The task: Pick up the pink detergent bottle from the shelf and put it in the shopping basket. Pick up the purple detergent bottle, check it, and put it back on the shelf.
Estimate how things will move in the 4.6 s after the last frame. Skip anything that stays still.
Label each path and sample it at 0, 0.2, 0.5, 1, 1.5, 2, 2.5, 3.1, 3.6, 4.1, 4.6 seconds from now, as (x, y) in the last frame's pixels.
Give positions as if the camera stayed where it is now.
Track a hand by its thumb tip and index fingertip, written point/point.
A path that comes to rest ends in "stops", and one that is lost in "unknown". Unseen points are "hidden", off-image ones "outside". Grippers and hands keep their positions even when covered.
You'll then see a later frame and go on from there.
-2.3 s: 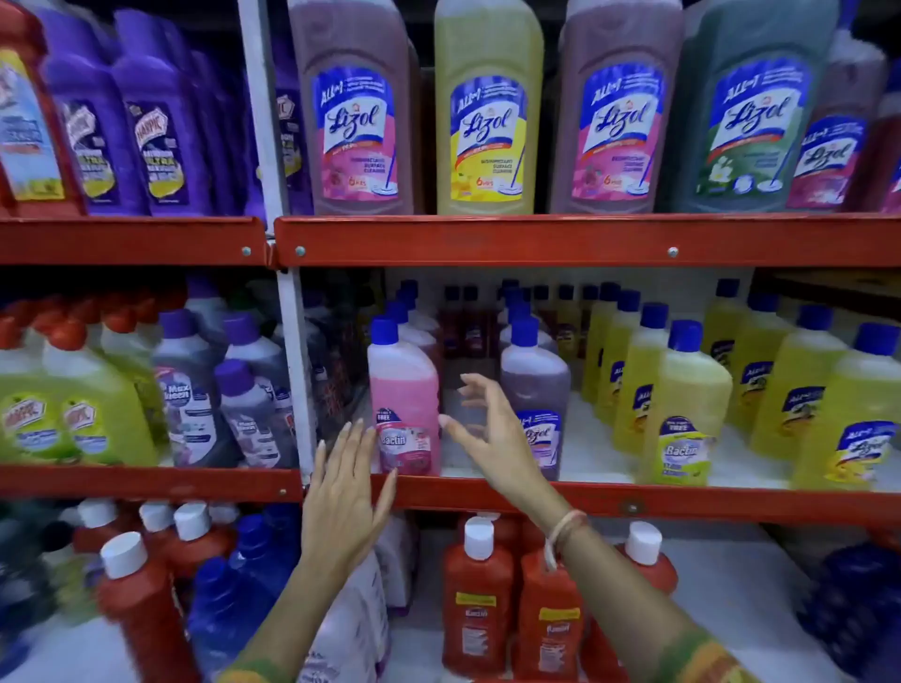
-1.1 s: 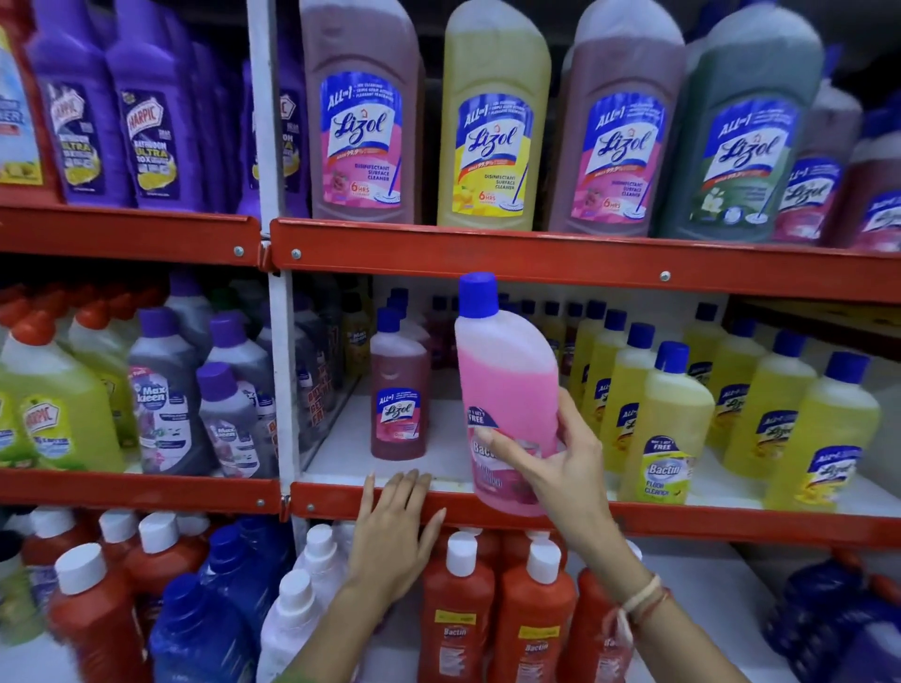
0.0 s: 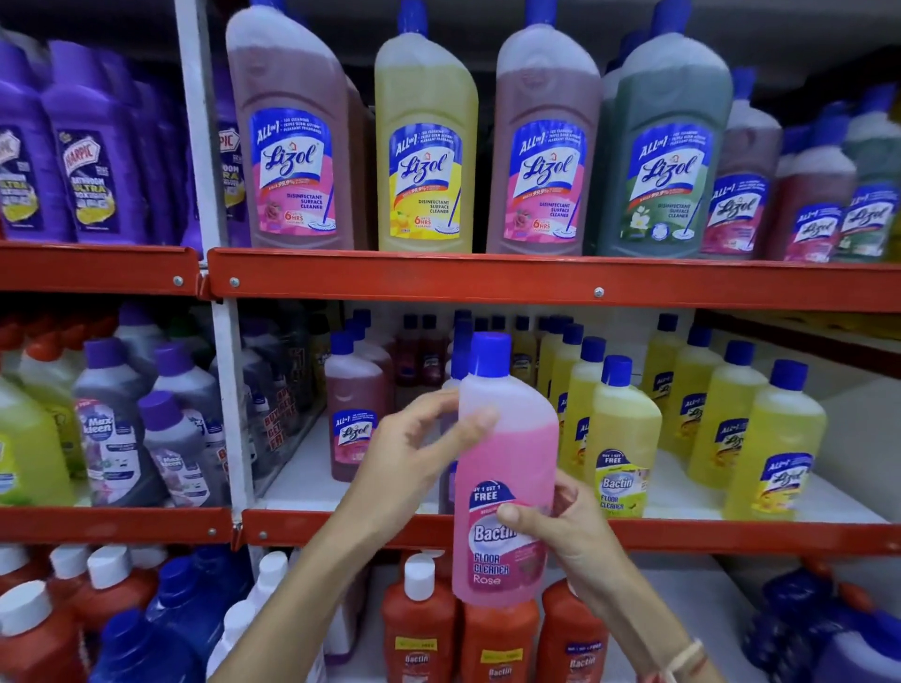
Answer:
pink Bactin floor cleaner bottle: (504, 472) (523, 493) (549, 629) outside outside outside hidden hidden hidden hidden hidden
purple Lizol bottle: (450, 430) (450, 430) (450, 430) (450, 430) (450, 430) (450, 430) (450, 430) (471, 435) (475, 400) (497, 420) (502, 429)
left hand: (498, 414)/(499, 394) (540, 479)/(523, 428) (572, 618)/(547, 555) outside outside outside (423, 554)/(420, 522) (410, 531)/(405, 507) (409, 532)/(405, 507) (405, 544)/(397, 519) (410, 541)/(402, 516)
right hand: (498, 535)/(489, 478) (511, 560)/(519, 492) (557, 679)/(547, 613) outside outside outside (505, 532)/(514, 497) (449, 450)/(478, 423) (459, 422)/(506, 386) (510, 443)/(485, 397) (514, 468)/(495, 418)

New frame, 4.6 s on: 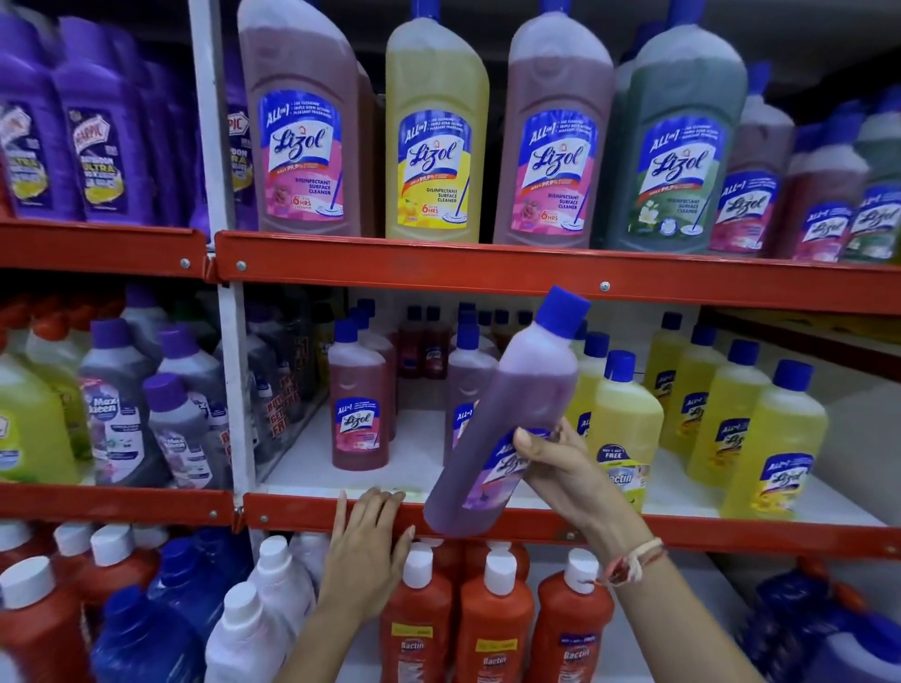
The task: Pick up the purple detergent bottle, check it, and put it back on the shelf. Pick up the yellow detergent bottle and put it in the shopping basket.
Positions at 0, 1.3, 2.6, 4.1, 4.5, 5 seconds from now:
purple Lizol bottle: (504, 418) (473, 427) stops
yellow Bactin floor cleaner bottle: (621, 431) (621, 431) (621, 430) (737, 454) (724, 483) (694, 631)
left hand: (408, 528)/(401, 503) (413, 530)/(403, 491) (594, 547)/(560, 502) (593, 535)/(564, 507) (746, 433)/(719, 399) (715, 614)/(677, 550)
right hand: (515, 456)/(497, 408) (456, 446)/(473, 420) (596, 455)/(619, 430) (724, 481)/(648, 437) (667, 536)/(659, 473) (678, 668)/(650, 581)

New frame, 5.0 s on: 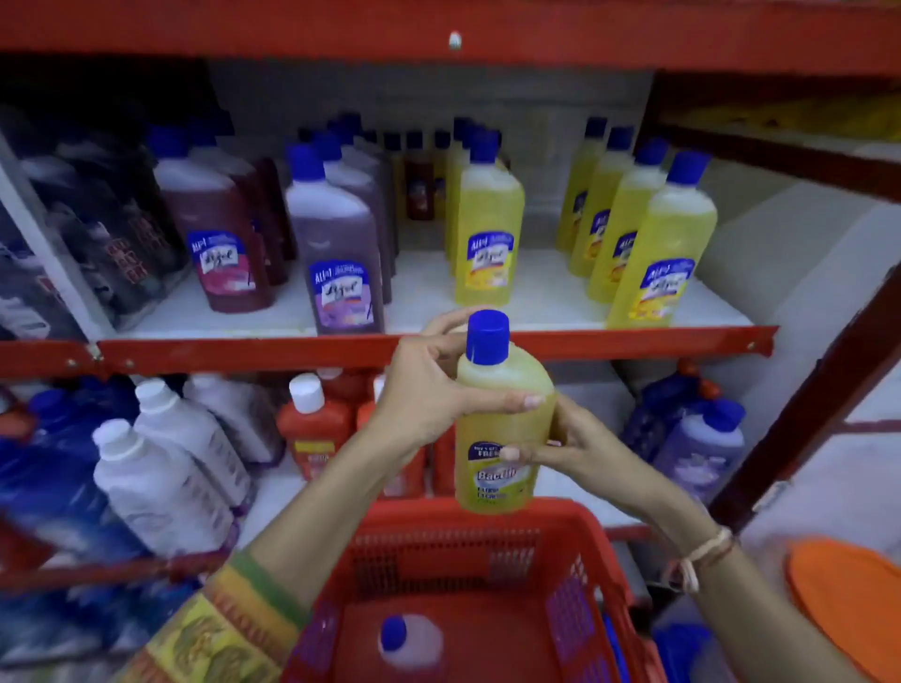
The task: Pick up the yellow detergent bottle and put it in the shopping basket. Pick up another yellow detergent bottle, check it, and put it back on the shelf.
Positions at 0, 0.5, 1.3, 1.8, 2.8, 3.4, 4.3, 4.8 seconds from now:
yellow Bactin floor cleaner bottle: (500, 418) (503, 606) outside outside hidden hidden hidden hidden
yellow Lizol bottle: (664, 246) (664, 246) (664, 246) (664, 246) (664, 253) (641, 219) (650, 230) (669, 233)
left hand: (531, 404)/(512, 353) (533, 619)/(512, 561) outside/(504, 663) (473, 604)/(482, 554) (487, 328)/(467, 318) (485, 349)/(474, 319) (490, 357)/(476, 324) (493, 360)/(476, 323)
right hand: (500, 451)/(494, 385) (510, 627)/(515, 587) outside/(521, 663) (531, 590)/(513, 555) (644, 265)/(667, 244) (609, 227)/(681, 208) (667, 224)/(614, 213) (664, 241)/(658, 217)

